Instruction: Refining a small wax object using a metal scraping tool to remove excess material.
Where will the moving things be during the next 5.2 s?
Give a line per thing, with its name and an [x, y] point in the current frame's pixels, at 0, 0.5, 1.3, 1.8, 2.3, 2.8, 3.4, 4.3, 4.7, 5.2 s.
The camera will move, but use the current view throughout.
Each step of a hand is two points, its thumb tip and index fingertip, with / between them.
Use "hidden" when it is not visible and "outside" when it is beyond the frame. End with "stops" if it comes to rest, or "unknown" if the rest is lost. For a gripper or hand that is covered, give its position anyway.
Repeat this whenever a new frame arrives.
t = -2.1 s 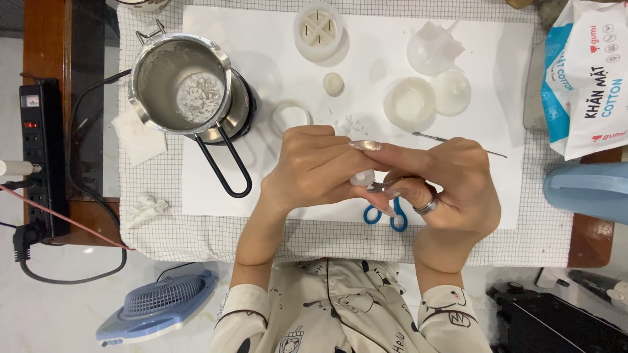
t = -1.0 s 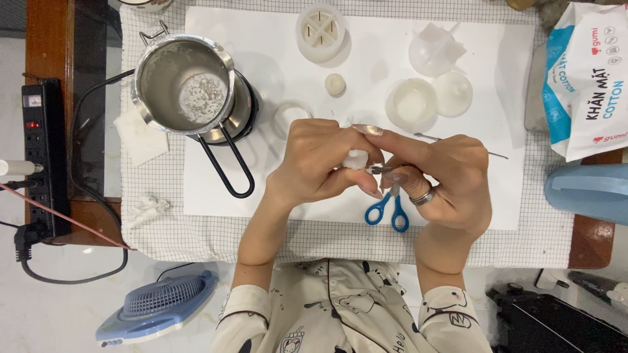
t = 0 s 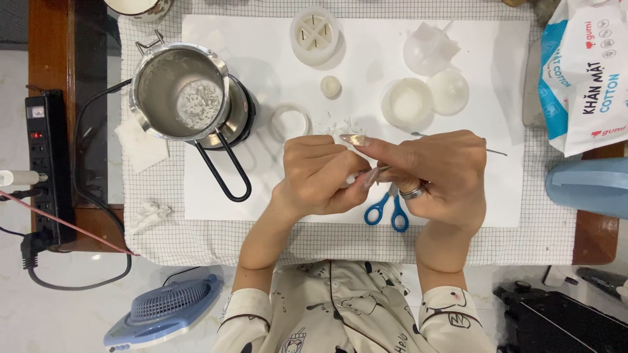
small white wax piece: [352, 178] [358, 165] [363, 185] [362, 181] [358, 175] [358, 168] [357, 174] [368, 169] [354, 160] [361, 180]
flat metal scraping tool: [381, 172] [382, 172] [383, 188] [383, 185] [379, 179] [377, 177] [379, 181] [388, 168] [391, 168] [380, 180]
left hand: [370, 170]/[354, 176] [373, 193]/[364, 170] [391, 212]/[347, 176] [388, 204]/[344, 173] [379, 193]/[336, 176] [378, 197]/[349, 155] [386, 195]/[344, 167] [381, 182]/[350, 172] [368, 178]/[364, 161] [366, 197]/[346, 177]
right hand: [409, 175]/[366, 143] [423, 171]/[382, 146] [421, 177]/[371, 164] [414, 178]/[367, 164] [406, 170]/[365, 157] [411, 166]/[368, 154] [420, 169]/[370, 162] [424, 170]/[370, 150] [427, 169]/[379, 146] [402, 171]/[366, 164]

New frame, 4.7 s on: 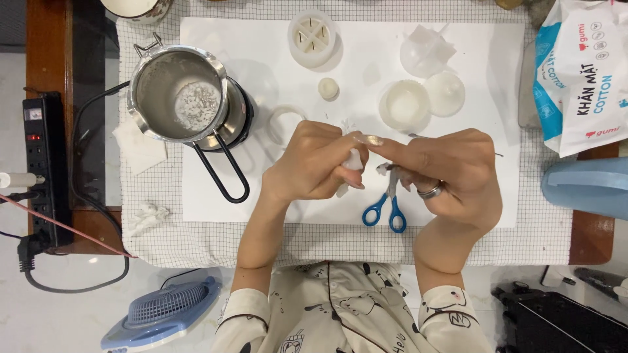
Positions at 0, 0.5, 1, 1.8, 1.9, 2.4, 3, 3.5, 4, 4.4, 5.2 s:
small white wax piece: [352, 160] [359, 180] [363, 177] [348, 176] [346, 176] [359, 167] [354, 166] [359, 160] [346, 142] [353, 153] [358, 154]
flat metal scraping tool: [389, 168] [378, 180] [384, 173] [368, 182] [367, 183] [378, 168] [371, 171] [382, 162] [393, 149] [373, 156] [382, 163]
left hand: [366, 177]/[362, 161] [364, 197]/[345, 177] [360, 194]/[362, 182] [354, 205]/[355, 169] [354, 204]/[356, 170] [372, 190]/[373, 169] [365, 183]/[366, 162] [370, 172]/[371, 160] [360, 157]/[348, 137] [360, 160]/[362, 138] [370, 169]/[366, 143]
right hand: [425, 168]/[377, 145] [399, 171]/[364, 164] [387, 157]/[367, 172] [375, 182]/[353, 160] [376, 178]/[356, 164] [395, 153]/[376, 167] [382, 170]/[366, 155] [404, 149]/[371, 150] [405, 145]/[404, 103] [401, 156]/[362, 137] [403, 169]/[371, 146]

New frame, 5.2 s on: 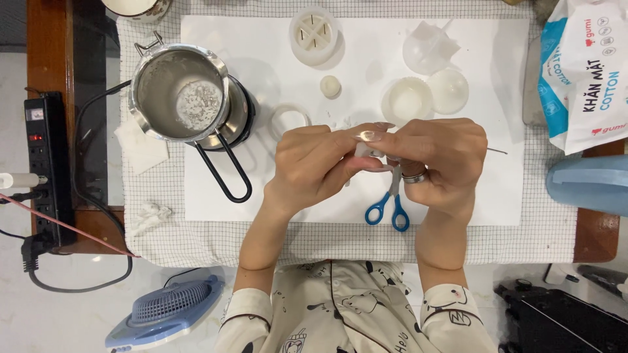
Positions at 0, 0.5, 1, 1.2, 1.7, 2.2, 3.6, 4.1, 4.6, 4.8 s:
small white wax piece: [365, 150] [370, 150] [353, 146] [355, 155] [360, 150] [359, 158] [337, 130] [352, 144] [362, 162] [368, 170]
flat metal scraping tool: [389, 159] [388, 158] [388, 156] [379, 161] [375, 156] [378, 165] [400, 123] [391, 152] [384, 167] [386, 183]
left hand: [377, 165]/[373, 138] [376, 154]/[373, 135] [359, 150]/[362, 140] [368, 168]/[359, 151] [370, 163]/[367, 143] [354, 171]/[366, 160] [348, 138]/[355, 130] [367, 164]/[363, 142] [374, 184]/[370, 162] [375, 191]/[373, 169]
right hand: [410, 165]/[377, 141] [404, 161]/[379, 138] [395, 149]/[374, 142] [390, 152]/[367, 146] [386, 150]/[370, 134] [388, 158]/[370, 142] [428, 146]/[392, 109] [404, 143]/[384, 126] [398, 168]/[377, 139] [401, 185]/[376, 152]

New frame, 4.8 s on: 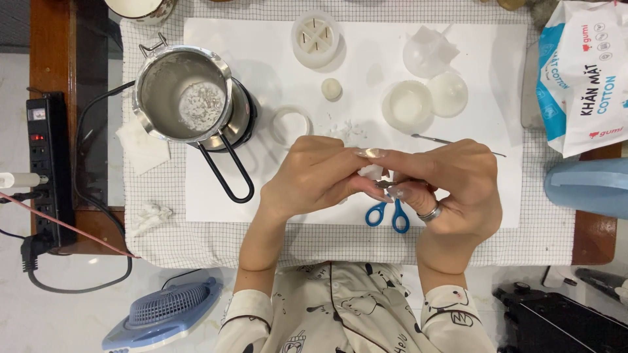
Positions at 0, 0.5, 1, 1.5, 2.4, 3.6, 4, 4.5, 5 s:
small white wax piece: [370, 173] [366, 185] [366, 177] [366, 182] [362, 189] [362, 169] [372, 176] [377, 179] [370, 166]
flat metal scraping tool: [389, 185] [387, 192] [390, 181] [385, 187] [381, 193] [383, 176] [388, 181] [390, 184] [396, 175]
left hand: [377, 193]/[375, 172] [387, 207]/[369, 174] [384, 199]/[372, 166] [387, 202]/[361, 173] [376, 201]/[368, 187] [361, 190]/[368, 171] [382, 193]/[384, 165] [395, 189]/[391, 159] [377, 175]/[381, 149]
right hand: [404, 187]/[379, 155] [402, 194]/[374, 172] [402, 168]/[377, 163] [397, 173]/[373, 166] [398, 200]/[368, 178] [398, 155]/[374, 149] [395, 176]/[380, 162] [401, 169]/[381, 170] [405, 168]/[386, 151]

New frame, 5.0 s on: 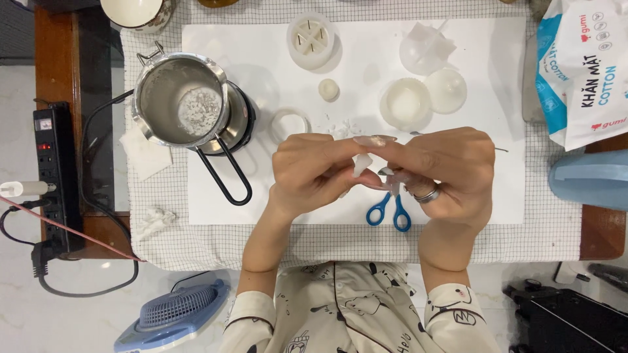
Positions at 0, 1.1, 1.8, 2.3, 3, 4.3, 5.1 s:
small white wax piece: [362, 164] [360, 180] [349, 170] [348, 169] [342, 159] [340, 145] [346, 148]
flat metal scraping tool: [389, 172] [385, 168] [385, 162] [387, 159] [387, 148] [393, 152] [386, 143]
left hand: [370, 172]/[373, 146] [377, 176]/[375, 160] [379, 171]/[371, 149] [374, 165]/[368, 149] [365, 148]/[359, 142] [369, 158]/[358, 129] [368, 148]/[363, 135]
right hand: [397, 165]/[377, 147] [385, 167]/[372, 149] [406, 151]/[383, 152] [424, 160]/[382, 145] [419, 160]/[381, 132] [435, 156]/[393, 134] [423, 144]/[383, 130]

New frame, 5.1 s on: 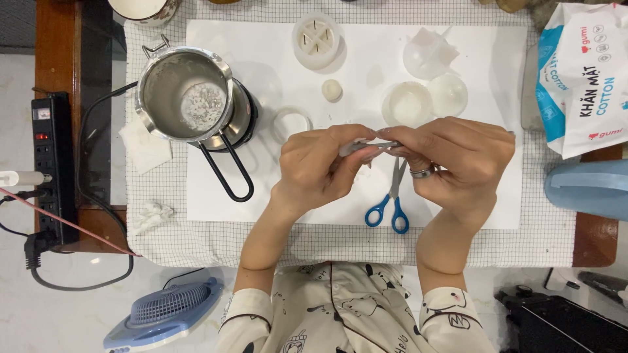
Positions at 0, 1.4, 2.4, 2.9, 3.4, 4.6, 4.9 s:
small white wax piece: [351, 148] [349, 137] [334, 132] [354, 149] [339, 146] [347, 144] [332, 143]
flat metal scraping tool: [391, 145] [390, 137] [389, 135] [392, 147] [377, 140] [387, 145] [372, 140]
left hand: [374, 149]/[368, 136] [371, 136]/[370, 123] [361, 139]/[365, 124] [375, 155]/[369, 140] [359, 141]/[358, 131] [367, 146]/[369, 132] [351, 136]/[353, 124]
right hand: [426, 148]/[389, 132] [389, 131]/[389, 132] [393, 133]/[387, 128] [423, 154]/[389, 134] [409, 149]/[375, 127] [417, 146]/[383, 133] [370, 130]/[363, 133]

